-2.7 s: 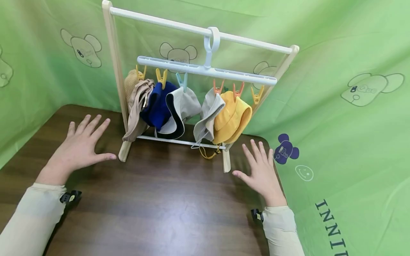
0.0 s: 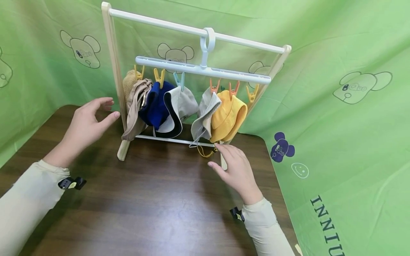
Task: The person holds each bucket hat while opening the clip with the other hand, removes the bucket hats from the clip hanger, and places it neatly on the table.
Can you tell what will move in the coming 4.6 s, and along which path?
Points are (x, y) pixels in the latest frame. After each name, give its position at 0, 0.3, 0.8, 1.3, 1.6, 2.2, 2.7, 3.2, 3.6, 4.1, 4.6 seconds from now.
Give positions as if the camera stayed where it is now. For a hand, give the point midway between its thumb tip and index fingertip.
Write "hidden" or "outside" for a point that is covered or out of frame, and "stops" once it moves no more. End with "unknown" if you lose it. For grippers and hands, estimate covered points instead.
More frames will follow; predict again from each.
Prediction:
left hand: (127, 106) (129, 102) (134, 94) (139, 83) (142, 78) (149, 70) (153, 66) (154, 70) (157, 73) stops
right hand: (222, 154) (214, 153) (200, 151) (192, 151) (187, 150) (180, 150) (178, 151) (178, 151) (175, 151) (171, 150) (158, 145)

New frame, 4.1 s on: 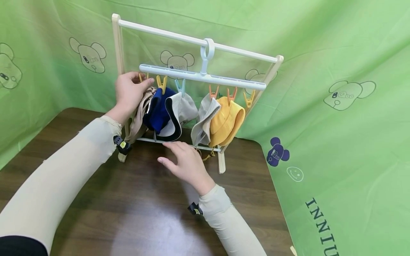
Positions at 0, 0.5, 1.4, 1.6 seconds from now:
right hand: (172, 151) (160, 146) (146, 137) (144, 136)

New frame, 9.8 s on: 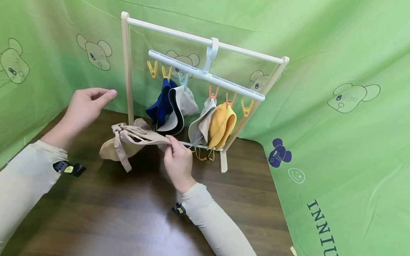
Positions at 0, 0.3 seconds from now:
right hand: (179, 139) (174, 146)

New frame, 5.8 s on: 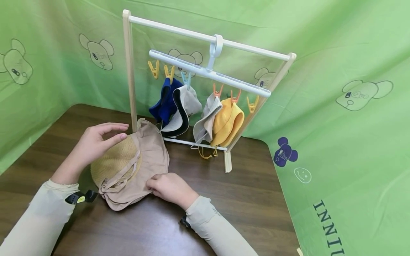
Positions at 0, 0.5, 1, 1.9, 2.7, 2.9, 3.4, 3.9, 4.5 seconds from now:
left hand: (138, 131) (138, 132) (138, 133) (149, 127) (157, 101) (159, 96) (164, 87) (170, 78) (177, 73)
right hand: (162, 190) (162, 194) (161, 194) (166, 173) (169, 156) (170, 152) (170, 147) (170, 142) (170, 136)

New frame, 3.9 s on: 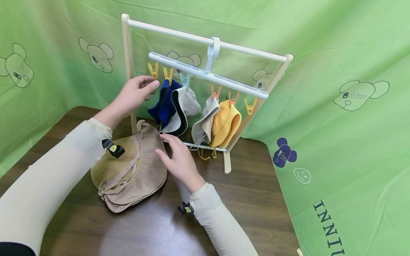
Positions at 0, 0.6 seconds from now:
left hand: (168, 80) (175, 74)

